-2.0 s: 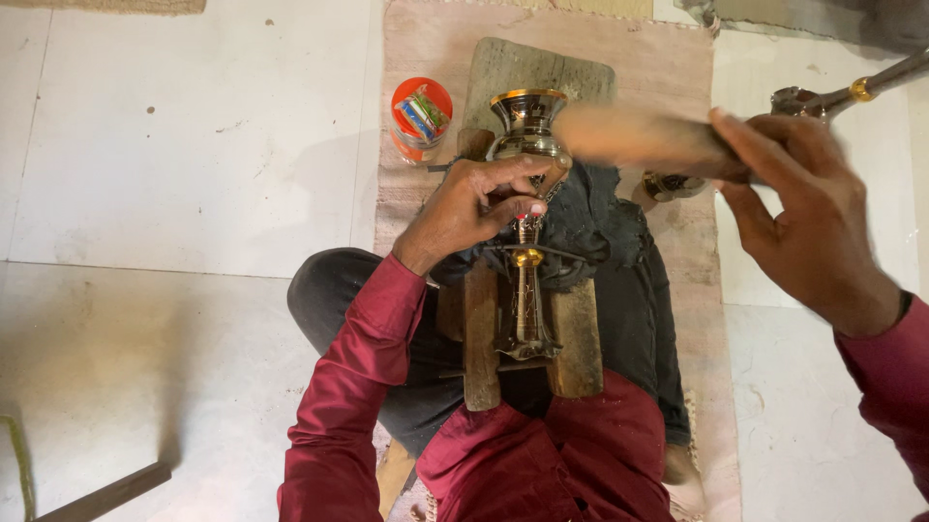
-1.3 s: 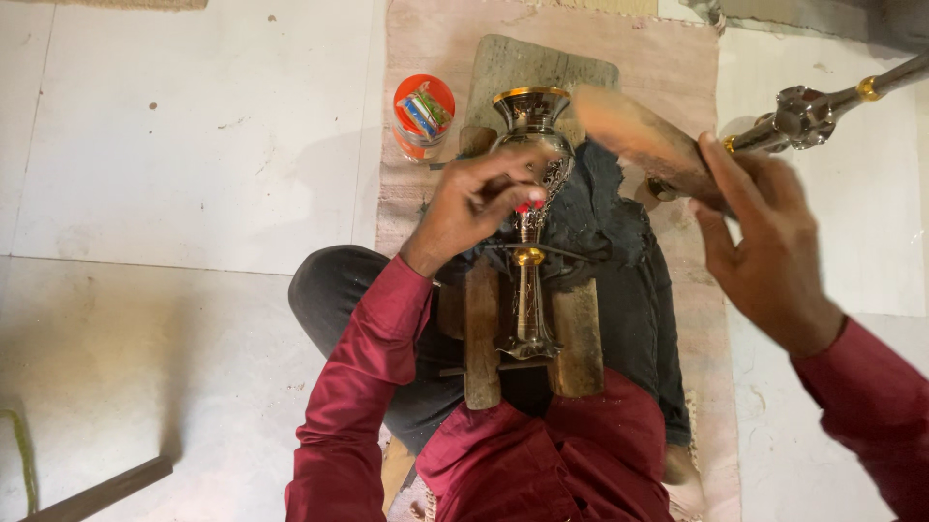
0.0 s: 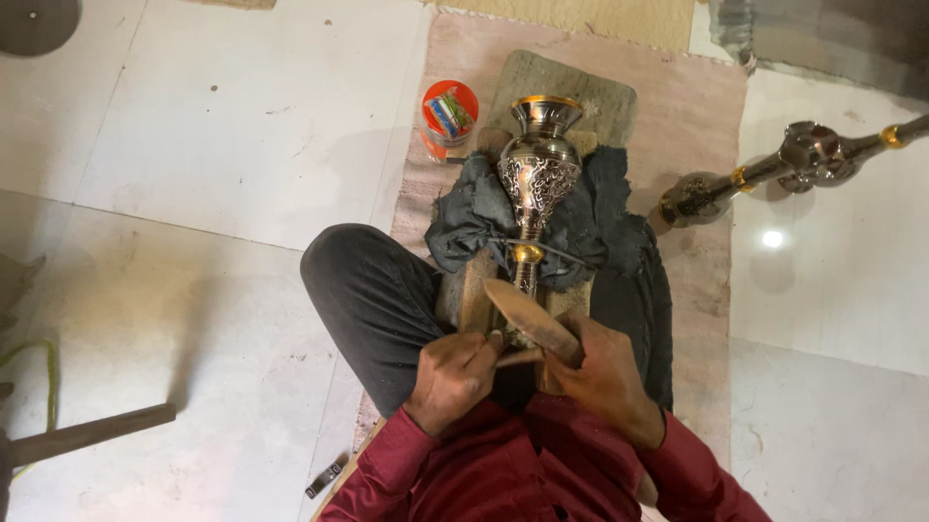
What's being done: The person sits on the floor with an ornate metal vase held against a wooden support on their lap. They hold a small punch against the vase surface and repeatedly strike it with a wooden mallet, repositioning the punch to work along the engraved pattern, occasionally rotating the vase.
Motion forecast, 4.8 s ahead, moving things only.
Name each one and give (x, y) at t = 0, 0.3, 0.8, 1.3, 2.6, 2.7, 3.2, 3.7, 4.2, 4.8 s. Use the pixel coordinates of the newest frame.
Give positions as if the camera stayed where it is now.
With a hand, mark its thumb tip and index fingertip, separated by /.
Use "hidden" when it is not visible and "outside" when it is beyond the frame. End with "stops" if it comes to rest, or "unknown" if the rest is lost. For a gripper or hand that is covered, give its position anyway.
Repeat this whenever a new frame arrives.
flat wooden mallet: (540, 325) (539, 327) (699, 258) (677, 225) (649, 189) (689, 164) (653, 176) (682, 173) (723, 156) (720, 170)
small punch with red tip: (511, 360) (519, 380) (481, 267) (497, 223) (577, 194) (577, 194) (578, 195) (584, 195) stops
left hand: (488, 354)/(498, 343) (500, 368)/(505, 367) (479, 278)/(468, 258) (506, 230)/(505, 221) (555, 225)/(588, 167) (555, 223)/(588, 167) (556, 221)/(594, 167) (554, 219)/(595, 175) (555, 220)/(594, 177) (561, 222)/(604, 176)
right hand: (545, 353)/(556, 329) (546, 362)/(555, 332) (661, 303)/(671, 279) (639, 302)/(664, 249) (667, 248)/(689, 177) (674, 235)/(713, 166) (682, 236)/(707, 158) (676, 238)/(709, 170) (678, 241)/(690, 181) (679, 236)/(726, 175)

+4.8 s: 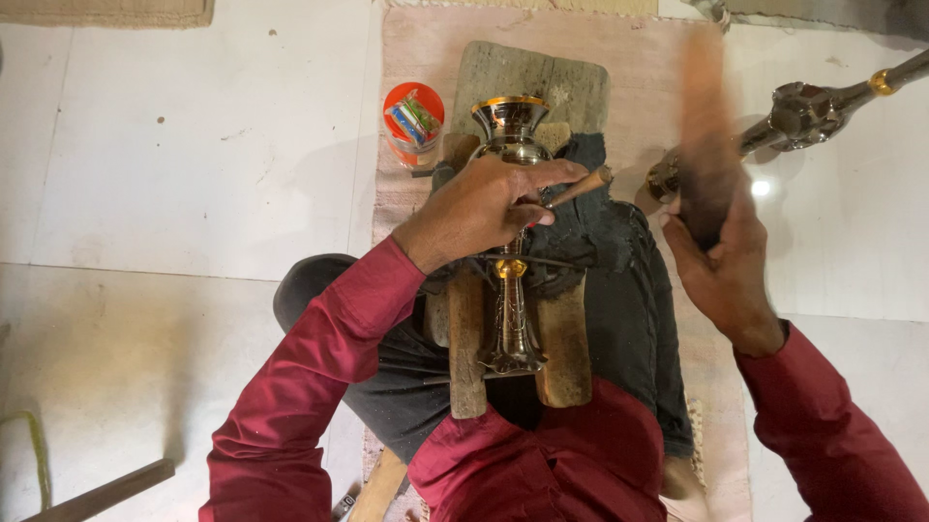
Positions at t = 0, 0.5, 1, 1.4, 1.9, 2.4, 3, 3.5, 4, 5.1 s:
flat wooden mallet: (707, 142) (643, 170) (605, 184) (599, 177) (545, 185) (549, 189) (602, 167) (602, 119) (556, 131) (641, 105)
small punch with red tip: (573, 190) (575, 194) (510, 198) (508, 205) hidden hidden (479, 200) (496, 198) (495, 199) (476, 200)
left hand: (547, 218)/(587, 166) (543, 215)/(584, 171) (518, 218)/(516, 173) (513, 216)/(511, 182) (504, 224)/(506, 204) (508, 227)/(502, 210) (497, 208)/(463, 157) (507, 211)/(494, 173) (510, 213)/(489, 181) (505, 200)/(475, 176)
right hand: (671, 216)/(715, 147) (674, 222)/(701, 157) (644, 234)/(645, 168) (674, 215)/(624, 166) (633, 213)/(586, 161) (657, 209)/(592, 180) (649, 209)/(624, 148) (672, 157)/(609, 102) (645, 155)/(560, 99) (676, 118)/(592, 94)

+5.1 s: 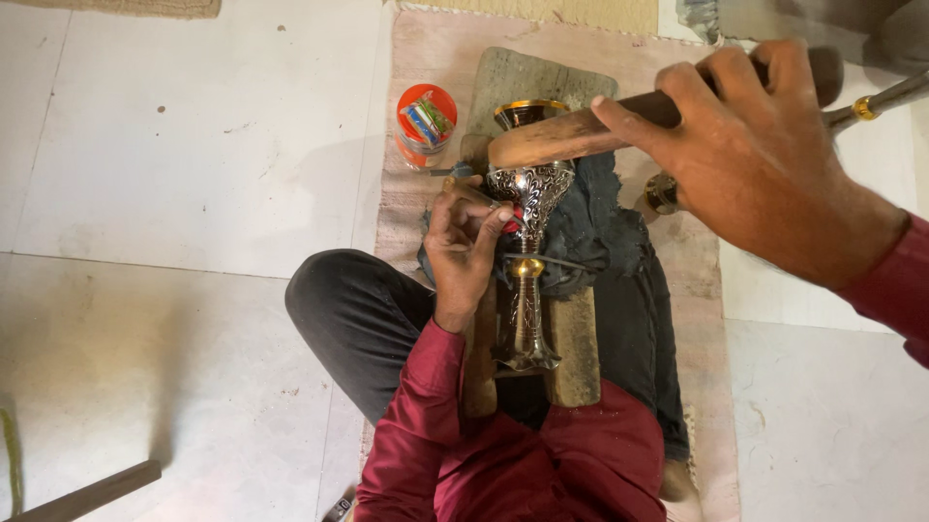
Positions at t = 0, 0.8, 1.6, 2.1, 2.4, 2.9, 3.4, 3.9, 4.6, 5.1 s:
flat wooden mallet: (653, 116) (484, 126) (618, 155) (652, 177) (704, 179) (695, 171) (708, 171) (712, 150) (700, 158) (689, 178)
small punch with red tip: (483, 203) (478, 207) (496, 192) (534, 200) (535, 196) (536, 201) (536, 199) (539, 194) (542, 189) (510, 184)
left hand: (512, 204)/(484, 179) (507, 212)/(468, 180) (515, 206)/(497, 165) (535, 216)/(538, 180) (533, 212)/(537, 172) (532, 215)/(536, 180) (534, 213)/(536, 173) (532, 213)/(539, 167) (534, 210)/(532, 166) (518, 204)/(510, 163)
right hand: (685, 130)/(607, 103) (576, 131)/(477, 105) (680, 192)/(638, 137) (701, 201)/(666, 163) (743, 195)/(697, 158) (742, 192)/(714, 150) (749, 194)/(730, 148) (738, 202)/(737, 145) (743, 199)/(727, 144) (729, 200)/(686, 161)

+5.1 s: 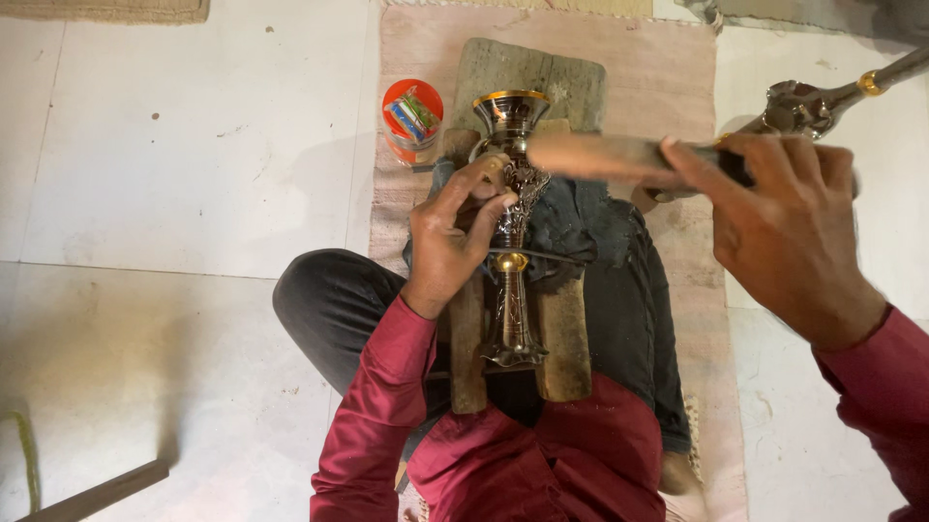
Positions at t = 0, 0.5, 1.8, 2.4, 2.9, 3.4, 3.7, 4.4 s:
flat wooden mallet: (682, 164) (706, 119) (674, 105) (667, 108) (679, 118) (660, 70) (621, 67) (598, 56)
left hand: (509, 197)/(497, 156) (513, 200)/(497, 157) (519, 200)/(504, 151) (521, 199)/(507, 148) (505, 191)/(478, 140) (516, 189)/(490, 137) (519, 188)/(494, 141) (519, 191)/(500, 139)
right hand: (725, 186)/(678, 146) (730, 134)/(672, 94) (736, 119)/(668, 70) (732, 127)/(673, 72) (729, 136)/(663, 99) (691, 78)/(630, 45) (680, 96)/(605, 32) (683, 97)/(614, 48)

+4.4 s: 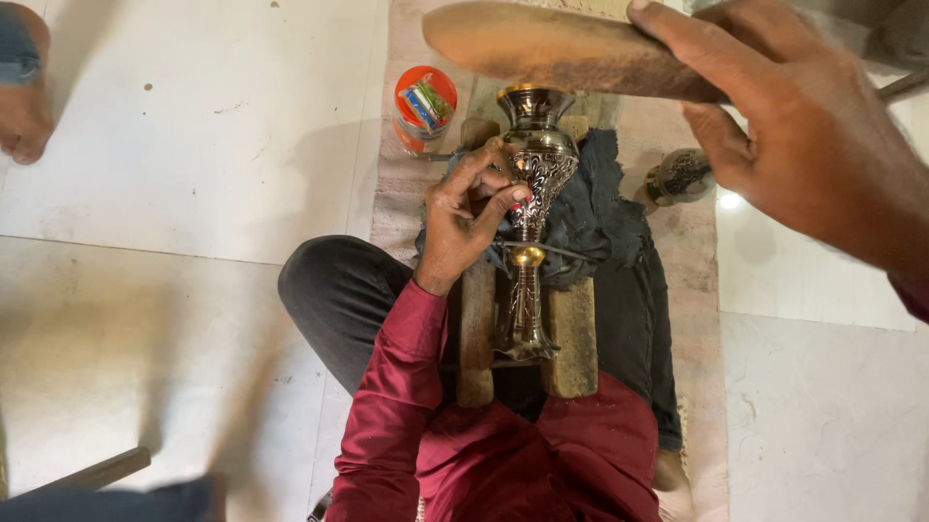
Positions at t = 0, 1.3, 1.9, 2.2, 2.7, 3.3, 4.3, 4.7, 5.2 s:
flat wooden mallet: (624, 55) (682, 42) (639, 174) (639, 207) (605, 204) (653, 184) (697, 176) (682, 186) (691, 176)
small punch with red tip: (507, 171) (510, 170) (448, 174) (423, 182) (531, 208) (555, 209) (550, 207) stops
left hand: (528, 187)/(512, 134) (524, 191)/(510, 135) (474, 187)/(434, 145) (455, 200)/(416, 157) (525, 233)/(535, 183) (540, 236)/(560, 183) (533, 233)/(556, 182) (531, 239)/(546, 186) (533, 238)/(548, 187)
right hand: (705, 101)/(643, 48) (701, 94)/(652, 25) (663, 221)/(667, 160) (636, 257)/(657, 202) (626, 257)/(635, 201) (687, 232)/(690, 168) (710, 232)/(720, 160) (712, 224)/(711, 158) (719, 219)/(724, 148)

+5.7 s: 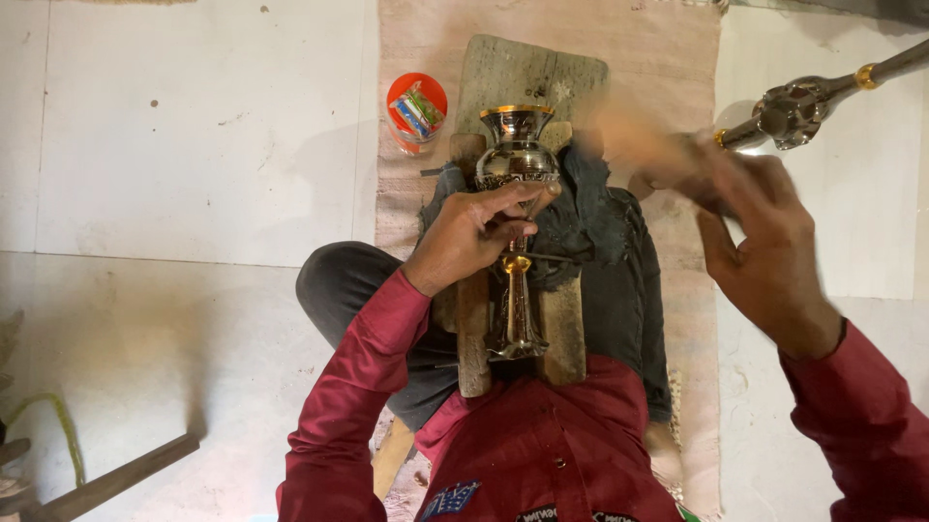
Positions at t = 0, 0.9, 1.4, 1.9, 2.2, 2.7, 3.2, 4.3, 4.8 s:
flat wooden mallet: (671, 160) (676, 174) (670, 166) (649, 140) (647, 159) (628, 149) (623, 155) (503, 314) (565, 287)
small punch with red tip: (539, 204) (518, 207) (518, 208) (517, 210) (501, 215) (495, 215) (484, 208) (509, 373) (432, 259)
engraved metal vase with gold rim: (517, 236) (517, 236) (517, 236) (517, 236) (517, 236) (517, 236) (517, 236) (509, 216) (508, 227)
left hand: (525, 230)/(540, 184) (523, 231)/(532, 182) (520, 227)/(531, 182) (518, 227)/(527, 190) (517, 225)/(518, 197) (515, 224)/(511, 217) (499, 212)/(490, 190) (485, 358)/(494, 341) (443, 277)/(429, 265)
right hand: (704, 207)/(684, 154) (709, 188)/(678, 147) (704, 185)/(675, 143) (695, 170)/(662, 124) (691, 165)/(636, 128) (663, 150)/(600, 126) (673, 177)/(632, 128) (540, 340)/(536, 305) (566, 329)/(576, 302)

